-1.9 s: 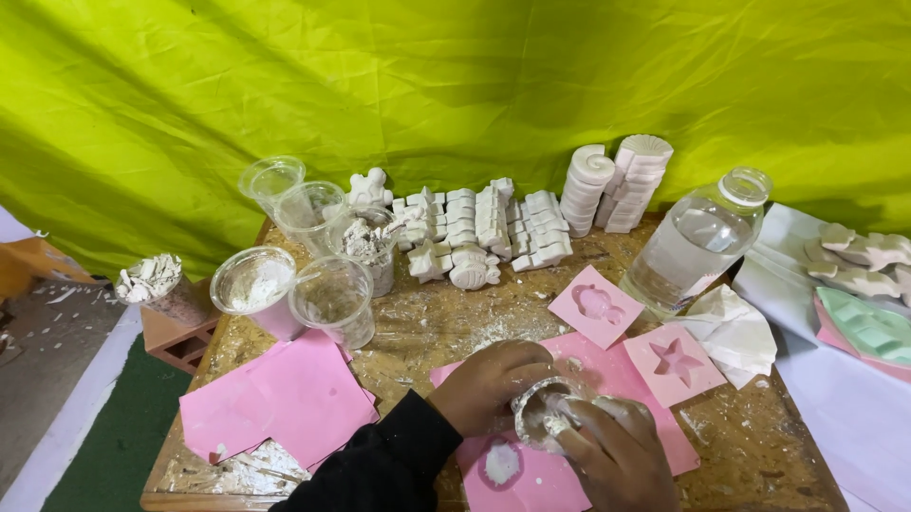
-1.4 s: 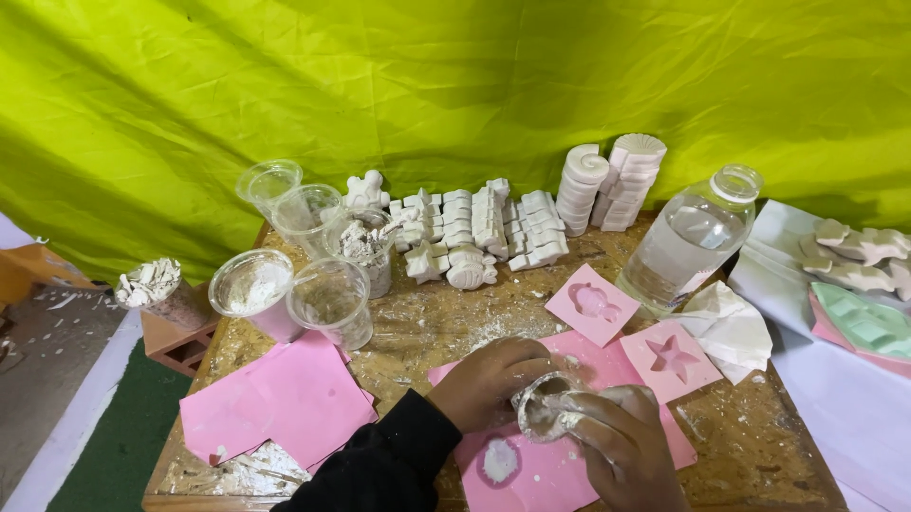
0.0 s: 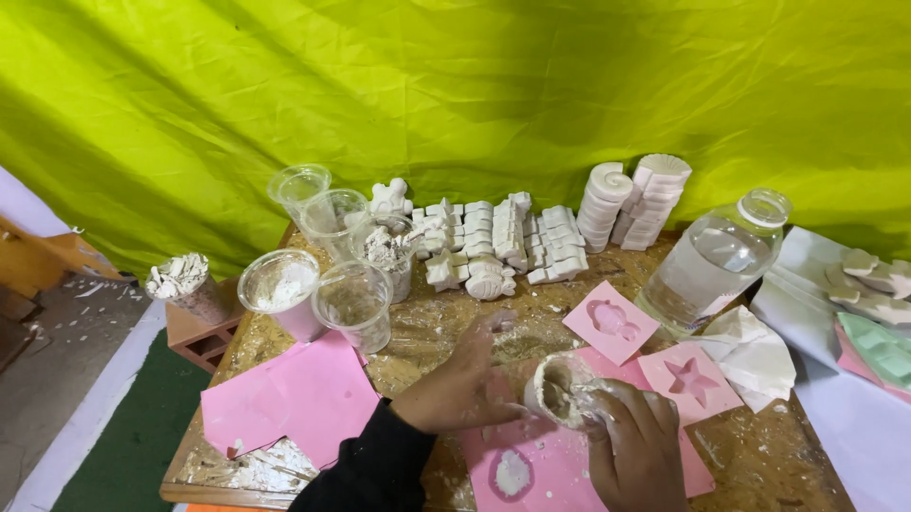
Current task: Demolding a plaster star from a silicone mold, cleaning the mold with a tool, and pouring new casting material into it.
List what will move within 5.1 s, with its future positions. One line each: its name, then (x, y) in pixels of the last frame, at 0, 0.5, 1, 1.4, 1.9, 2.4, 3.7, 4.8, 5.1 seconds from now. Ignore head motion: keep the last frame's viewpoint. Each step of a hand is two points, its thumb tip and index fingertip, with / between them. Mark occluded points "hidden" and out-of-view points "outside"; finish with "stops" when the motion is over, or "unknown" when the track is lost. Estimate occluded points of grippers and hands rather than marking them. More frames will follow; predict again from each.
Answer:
plaster-coated mixing cup: (559, 393) (542, 384) stops
clear cup of plaster powder: (285, 293) (285, 293) (257, 297) (201, 366) (458, 447) (484, 462) (481, 429) stops
clear plastic powder spoon: (303, 286) (303, 286) (285, 280) (246, 372) (520, 475) (528, 490) (558, 409) (602, 380) (578, 405)
plaster-coated stirring spoon: (584, 410) (559, 413) stops
left hand: (528, 420)/(513, 314) (303, 324)/(194, 274) (284, 298)/(236, 271) (249, 384)/(172, 331) (502, 496)/(433, 393) (506, 491)/(470, 411) (506, 466)/(441, 383) (508, 474)/(433, 388) (508, 473)/(433, 386)
right hand: (603, 422)/(595, 400) (578, 428)/(611, 387) (614, 427)/(656, 399) (633, 456)/(672, 436) (536, 465)/(539, 505) (553, 507)/(534, 488) (628, 438)/(615, 420) (679, 411)/(660, 399) (610, 444)/(606, 418)

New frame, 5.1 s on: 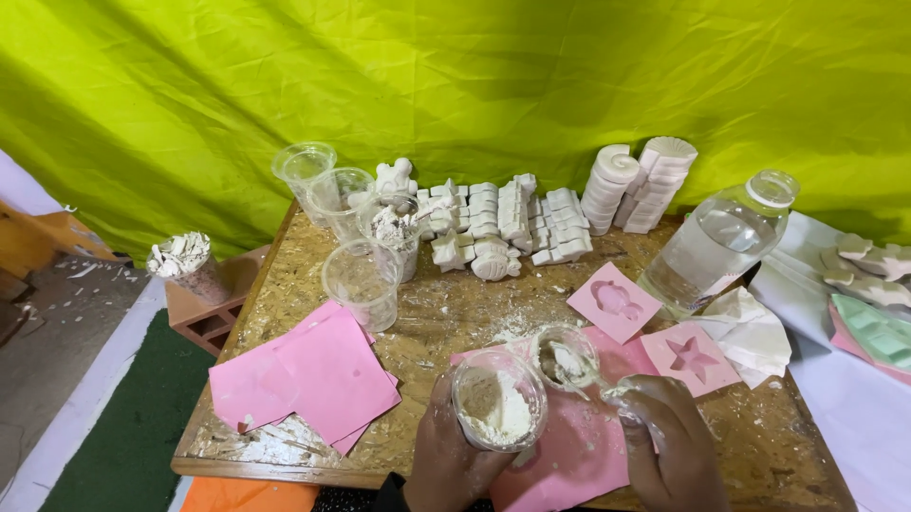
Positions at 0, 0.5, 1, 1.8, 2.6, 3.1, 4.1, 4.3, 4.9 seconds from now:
clear cup of plaster powder: (498, 402) (512, 414) (520, 425) (503, 409) (502, 406) (512, 417) (508, 416) stops
clear plastic powder spoon: (595, 381) (548, 445) (551, 441) (565, 395) (606, 372) (540, 446) (564, 404) (592, 386) (612, 375)
left hand: (526, 446)/(451, 363) (534, 443)/(459, 386) (522, 458)/(495, 391) (522, 447)/(481, 369) (522, 446)/(459, 359) (526, 451)/(491, 384) (524, 449)/(485, 373) stops
right hand: (628, 418)/(623, 394) (571, 484)/(572, 454) (583, 457)/(574, 431) (647, 427)/(633, 411) (658, 432)/(665, 402) (567, 481)/(560, 452) (642, 430)/(627, 410) (674, 426)/(658, 409) (661, 442)/(659, 413)

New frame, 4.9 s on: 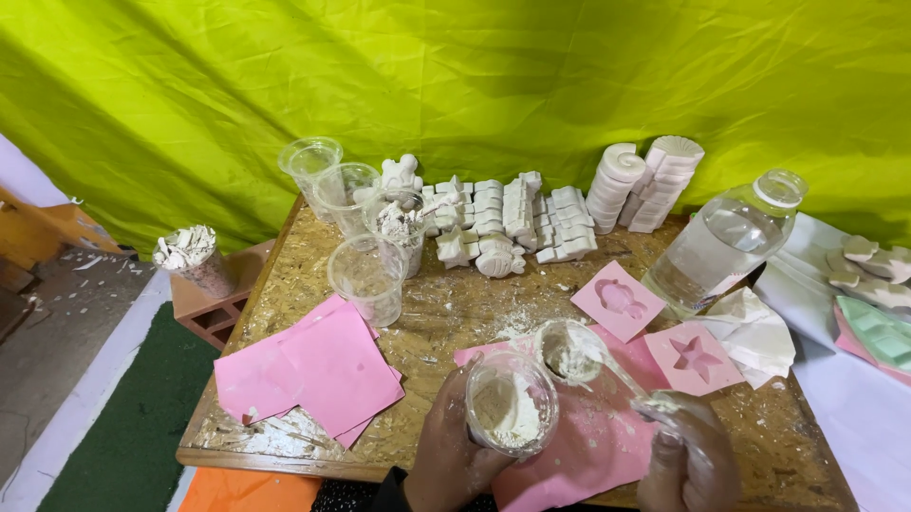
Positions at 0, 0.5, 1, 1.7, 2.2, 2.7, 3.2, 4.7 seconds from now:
plaster-coated mixing cup: (568, 354) (568, 354) (568, 354) (568, 354) (568, 354) (603, 338) (607, 310) (596, 321)
clear cup of plaster powder: (511, 405) (482, 408) (251, 295) (283, 255) stops
clear plastic powder spoon: (618, 368) (527, 451) (285, 295) (312, 244) stops
plaster-coated stirring spoon: (582, 381) (582, 381) (582, 381) (582, 381) (582, 381) (632, 360) (634, 329) (618, 344)
clear water bottle: (723, 245) (723, 245) (723, 245) (722, 245) (722, 245) (720, 246) (693, 255) (684, 269)
left hand: (526, 437)/(487, 365) (479, 439)/(448, 379) (293, 309)/(201, 260) (306, 274)/(257, 232) (549, 439)/(489, 315) (619, 377)/(615, 326) (636, 341)/(620, 296) (618, 360)/(611, 302)
right hand: (667, 434)/(665, 406) (554, 443)/(555, 451) (814, 300)/(867, 295) (672, 258)/(778, 232) (670, 258)/(758, 233) (670, 262)/(756, 232) (645, 276)/(696, 227) (660, 285)/(711, 263)

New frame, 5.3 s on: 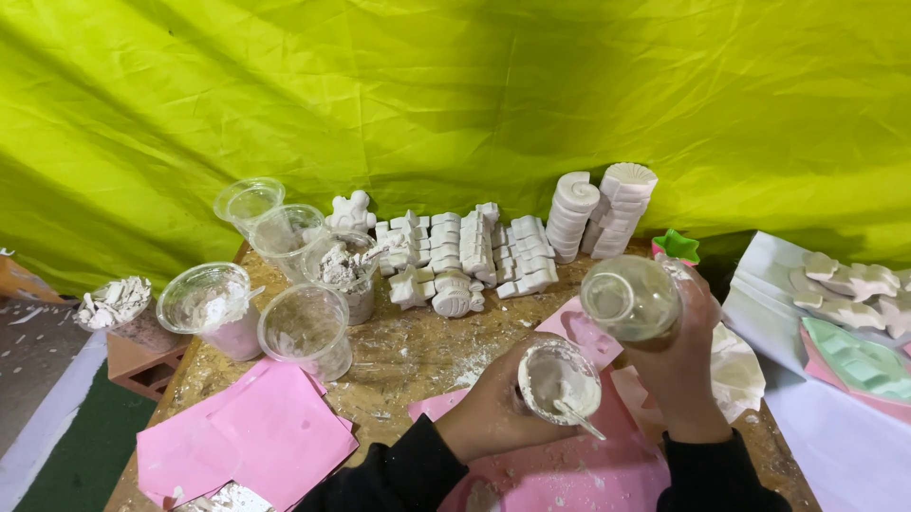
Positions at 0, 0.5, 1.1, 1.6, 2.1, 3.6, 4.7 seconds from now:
plaster-coated mixing cup: (558, 384) (565, 391) (544, 362) (540, 358) (550, 378) (551, 379) (537, 366)
plaster-coated stirring spoon: (581, 420) (590, 428) (571, 387) (571, 382) (579, 409) (578, 369) (550, 368)
clear water bottle: (636, 299) (672, 277) (632, 305) (631, 308) (657, 280) (678, 269) (678, 269)
left hand: (582, 430)/(572, 349) (589, 439)/(584, 356) (577, 397)/(563, 335) (572, 389)/(555, 337) (580, 421)/(558, 338) (572, 413)/(565, 349) (570, 391)/(547, 343)
right hand: (602, 324)/(652, 269) (626, 300)/(709, 260) (608, 329)/(667, 295) (618, 326)/(666, 302) (615, 309)/(693, 261) (602, 375)/(595, 359) (554, 379)/(554, 362)

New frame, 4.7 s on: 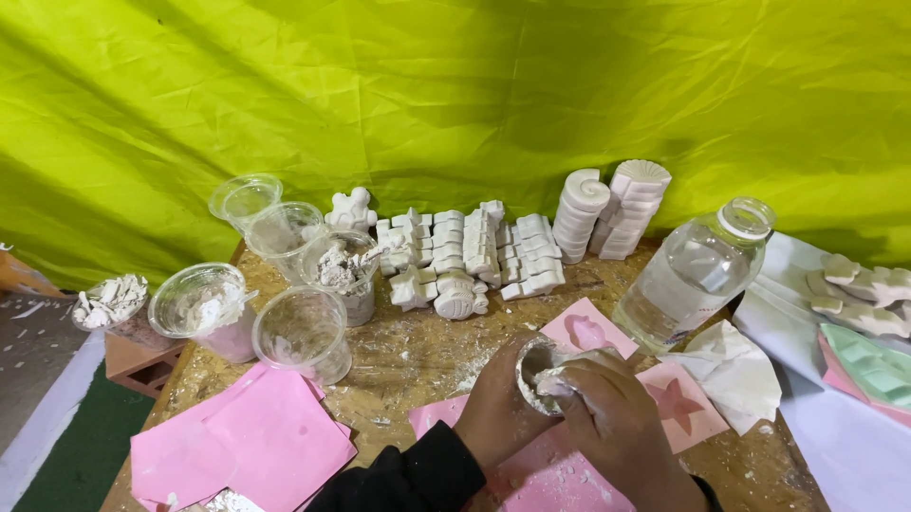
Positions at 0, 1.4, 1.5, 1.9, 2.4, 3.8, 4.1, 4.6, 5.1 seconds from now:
plaster-coated stirring spoon: (555, 378) (564, 363) (567, 362) (560, 373) (567, 371) (578, 367) (566, 376) (585, 374) (571, 393)
left hand: (577, 404)/(553, 352) (560, 374)/(545, 340) (557, 380)/(547, 343) (576, 391)/(555, 364) (578, 397)/(564, 355) (581, 399)/(559, 336) (586, 391)/(572, 350) stops
right hand: (559, 392)/(560, 373) (572, 375)/(587, 353) (568, 372)/(587, 351) (568, 388)/(566, 377) (583, 378)/(582, 368) (593, 378)/(599, 357) (576, 384)/(572, 378) (603, 387)/(607, 379) (587, 400)/(578, 394)

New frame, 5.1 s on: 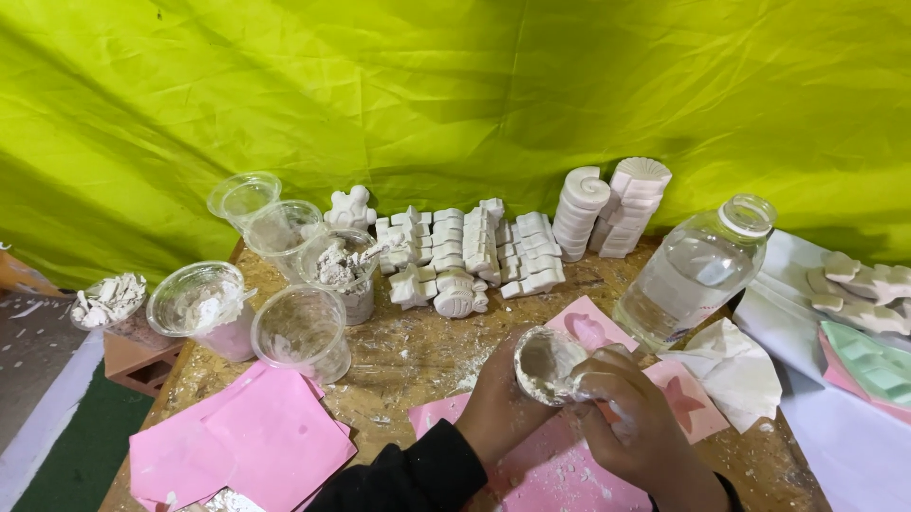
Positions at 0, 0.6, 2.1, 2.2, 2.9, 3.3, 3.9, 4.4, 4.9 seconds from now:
plaster-coated mixing cup: (549, 367) (542, 361) (552, 385) (555, 385) (557, 388) (553, 389) (559, 392) (552, 382) (557, 389)
plaster-coated stirring spoon: (571, 388) (570, 368) (565, 385) (568, 384) (573, 382) (563, 377) (581, 372) (575, 377) (582, 370)
left hand: (583, 383)/(566, 346) (573, 370)/(561, 353) (585, 419)/(575, 364) (583, 420)/(577, 365) (581, 420)/(575, 362) (575, 423)/(573, 365) (573, 425)/(568, 367) (575, 423)/(568, 366) (547, 444)/(556, 345)
right hand: (587, 395)/(578, 389) (594, 407)/(604, 405) (567, 391)/(563, 383) (584, 393)/(564, 378) (578, 384)/(572, 376) (572, 380)/(566, 375) (595, 372)/(588, 366) (582, 383)/(588, 372) (601, 372)/(600, 358)

